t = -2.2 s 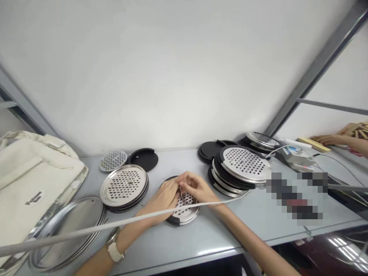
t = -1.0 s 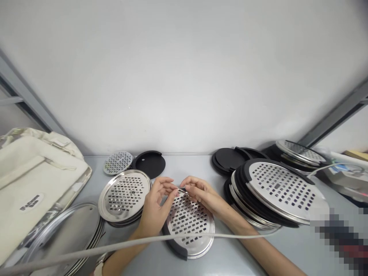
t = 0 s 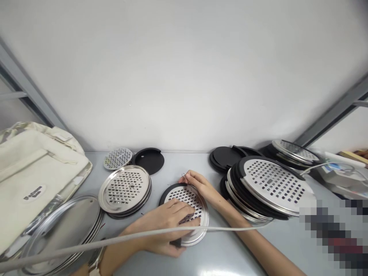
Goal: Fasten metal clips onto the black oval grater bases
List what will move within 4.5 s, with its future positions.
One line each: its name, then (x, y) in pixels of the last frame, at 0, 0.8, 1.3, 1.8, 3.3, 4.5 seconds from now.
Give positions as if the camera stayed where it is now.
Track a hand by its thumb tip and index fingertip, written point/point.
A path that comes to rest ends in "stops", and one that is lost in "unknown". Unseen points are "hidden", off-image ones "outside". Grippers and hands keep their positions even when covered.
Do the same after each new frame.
black oval base with steel grater plate: (184, 215) (177, 200) (186, 218) (184, 218) (173, 210) (173, 210)
small metal wire clip: (184, 175) (192, 166) (193, 165) (190, 167) (178, 180) hidden
left hand: (185, 246)/(202, 225) (164, 177)/(165, 174) (173, 190)/(173, 187) (188, 218)/(196, 201) (175, 196)/(181, 184) (177, 197)/(182, 180)
right hand: (187, 174)/(187, 183) (194, 166)/(193, 174) (194, 166)/(192, 173) (191, 167)/(188, 174) (185, 182)/(177, 183) (189, 185)/(187, 192)

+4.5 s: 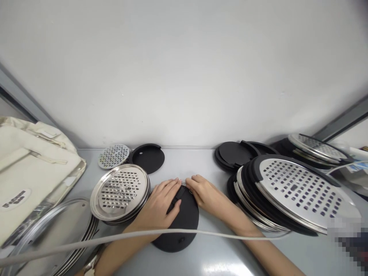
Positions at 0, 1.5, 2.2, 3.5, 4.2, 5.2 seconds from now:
left hand: (178, 201)/(184, 182) (177, 203)/(178, 204) (182, 202)/(180, 204) (184, 199)/(178, 202) (185, 200)/(181, 204) (185, 201)/(182, 203)
right hand: (192, 186)/(190, 194) (187, 186)/(192, 193) (187, 190)/(196, 197) (186, 187)/(193, 195) (187, 188)/(195, 198) (186, 188)/(198, 198)

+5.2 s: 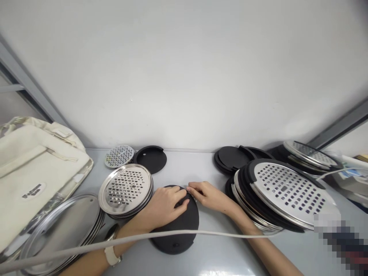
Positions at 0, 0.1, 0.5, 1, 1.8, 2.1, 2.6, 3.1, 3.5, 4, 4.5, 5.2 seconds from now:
small metal wire clip: hidden hidden hidden hidden hidden hidden (187, 188) (189, 190) (192, 197) stops
left hand: (186, 200)/(183, 201) (185, 200)/(182, 202) (186, 200)/(183, 201) (186, 200)/(184, 200) (186, 201)/(184, 200) (186, 201)/(183, 201) (186, 200)/(186, 197) (186, 201)/(186, 198) (187, 201)/(186, 198) (188, 201)/(187, 195) stops
right hand: (187, 188)/(198, 197) (187, 188)/(197, 197) (187, 188)/(196, 197) (187, 188)/(197, 197) (185, 188)/(196, 198) (186, 189)/(197, 197) (189, 192)/(197, 198) (191, 194)/(196, 199) (191, 194)/(197, 201) (190, 194)/(195, 202) (193, 200)/(198, 203) (193, 198)/(197, 204)

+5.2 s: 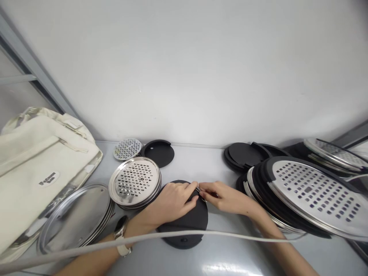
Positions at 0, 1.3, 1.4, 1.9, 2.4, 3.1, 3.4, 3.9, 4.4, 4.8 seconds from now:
left hand: (197, 198)/(197, 191) (196, 198)/(199, 185) (196, 198)/(198, 185) (197, 198)/(198, 192) (196, 198)/(200, 186) (196, 199)/(205, 177) (195, 199)/(205, 180) (196, 198)/(200, 189) (196, 197)/(201, 189) (196, 197)/(203, 189)
right hand: (202, 194)/(207, 200) (202, 194)/(208, 202) (202, 194)/(209, 202) (202, 194)/(206, 204) (205, 197)/(210, 203) (204, 197)/(207, 205) (203, 196)/(207, 204) (203, 193)/(206, 202) (205, 196)/(212, 205) (202, 194)/(206, 205)

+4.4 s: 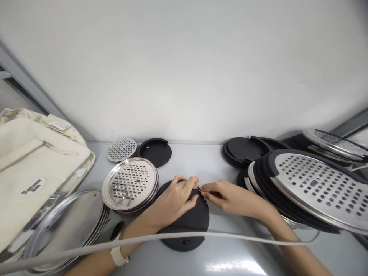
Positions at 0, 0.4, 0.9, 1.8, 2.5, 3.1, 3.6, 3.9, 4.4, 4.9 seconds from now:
small metal wire clip: (202, 194) (203, 195) (201, 187) (199, 187) (195, 183) (198, 185) (197, 184) stops
left hand: (196, 197)/(201, 188) (196, 197)/(203, 187) (195, 194)/(197, 189) (194, 196)/(203, 182) (190, 187)/(198, 186) (190, 186)/(196, 188) (189, 188)/(198, 188) (189, 187)/(196, 188) (194, 193)/(188, 193) (195, 195)/(200, 176)
right hand: (205, 195)/(213, 204) (202, 193)/(207, 204) (204, 191)/(214, 196) (199, 189)/(199, 195) (196, 186)/(204, 196) (199, 178)/(205, 194) (195, 189)/(195, 186) (199, 184)/(205, 194) (199, 185)/(208, 195) (199, 187)/(205, 198)

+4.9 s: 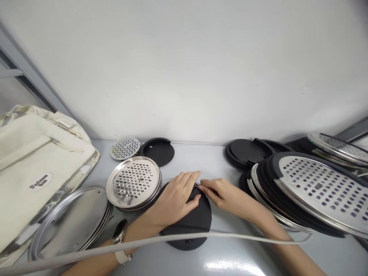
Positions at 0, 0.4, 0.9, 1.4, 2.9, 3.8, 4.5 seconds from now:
small metal wire clip: (198, 185) (199, 184) (202, 188) (204, 194) stops
left hand: (198, 195)/(203, 176) (198, 196)/(205, 178) (198, 195)/(206, 182) (199, 194)/(205, 190) (198, 193)/(203, 190) stops
right hand: (201, 187)/(208, 198) (202, 188)/(202, 197) (205, 191)/(212, 201) (204, 192)/(211, 205) (205, 189)/(214, 200) (205, 191)/(214, 203) (205, 191)/(215, 204)

